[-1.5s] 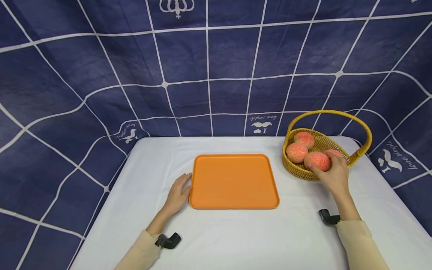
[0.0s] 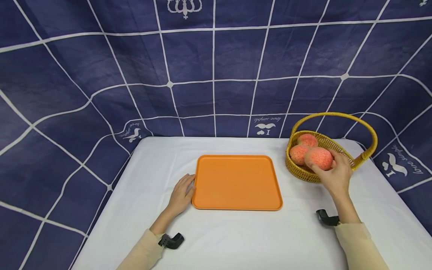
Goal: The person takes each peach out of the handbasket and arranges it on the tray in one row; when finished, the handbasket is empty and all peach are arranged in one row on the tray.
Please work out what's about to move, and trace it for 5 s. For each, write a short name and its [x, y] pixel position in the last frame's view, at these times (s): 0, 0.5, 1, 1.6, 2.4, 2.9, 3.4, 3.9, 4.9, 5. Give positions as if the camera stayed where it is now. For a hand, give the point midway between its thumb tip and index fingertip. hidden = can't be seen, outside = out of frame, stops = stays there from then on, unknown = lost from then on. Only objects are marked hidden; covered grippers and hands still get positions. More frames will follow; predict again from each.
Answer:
pink peach: [318, 158] [288, 155] [247, 155] [214, 163] [205, 168] [206, 170] stops
right hand: [321, 157] [289, 153] [245, 153] [210, 162] [200, 169] [200, 171] [200, 173] [200, 173] [206, 171] [210, 169]

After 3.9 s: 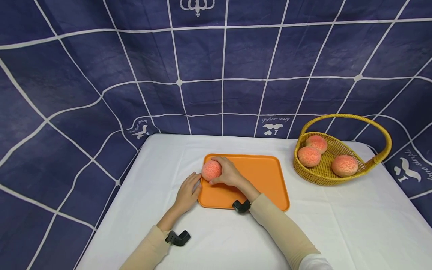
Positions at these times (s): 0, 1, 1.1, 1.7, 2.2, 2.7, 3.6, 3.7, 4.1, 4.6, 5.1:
pink peach: [309, 156] [309, 156] [309, 156] [309, 156] [309, 156] [309, 156] [309, 156] [309, 156] [309, 155] [313, 151] [313, 145]
right hand: [207, 172] [213, 170] [218, 168] [279, 150] [321, 144] [318, 150] [313, 154] [312, 154] [313, 153] [317, 148] [315, 143]

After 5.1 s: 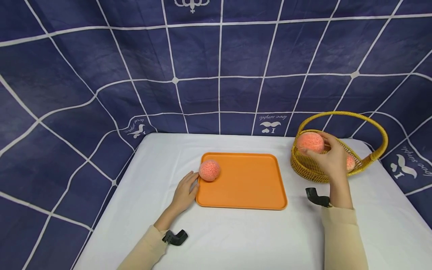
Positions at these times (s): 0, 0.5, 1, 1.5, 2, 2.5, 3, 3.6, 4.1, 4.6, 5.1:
pink peach: [310, 143] [272, 151] [241, 163] [232, 169] stops
right hand: [312, 141] [272, 149] [238, 162] [228, 169] [226, 171] [226, 171] [226, 171] [229, 171] [245, 159] [309, 146] [348, 151]

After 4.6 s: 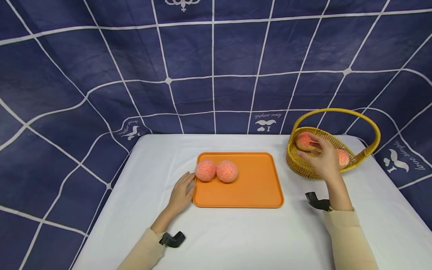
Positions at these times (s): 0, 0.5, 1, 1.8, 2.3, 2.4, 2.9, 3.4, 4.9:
pink peach: [342, 158] [342, 158] [329, 157] [328, 155] [330, 152] [326, 153] [297, 154] [267, 158] [249, 171]
right hand: [304, 144] [342, 148] [336, 151] [333, 150] [333, 148] [330, 149] [300, 153] [268, 157] [247, 169]

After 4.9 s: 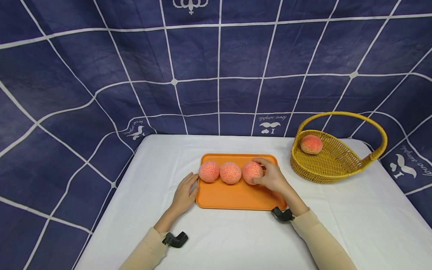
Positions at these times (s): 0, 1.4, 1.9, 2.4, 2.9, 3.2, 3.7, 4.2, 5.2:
pink peach: [311, 145] [311, 145] [311, 145] [311, 145] [311, 144] [311, 144] [312, 145] [318, 144] [281, 166]
right hand: [251, 171] [251, 171] [280, 154] [319, 135] [319, 138] [316, 141] [317, 142] [323, 142] [281, 167]

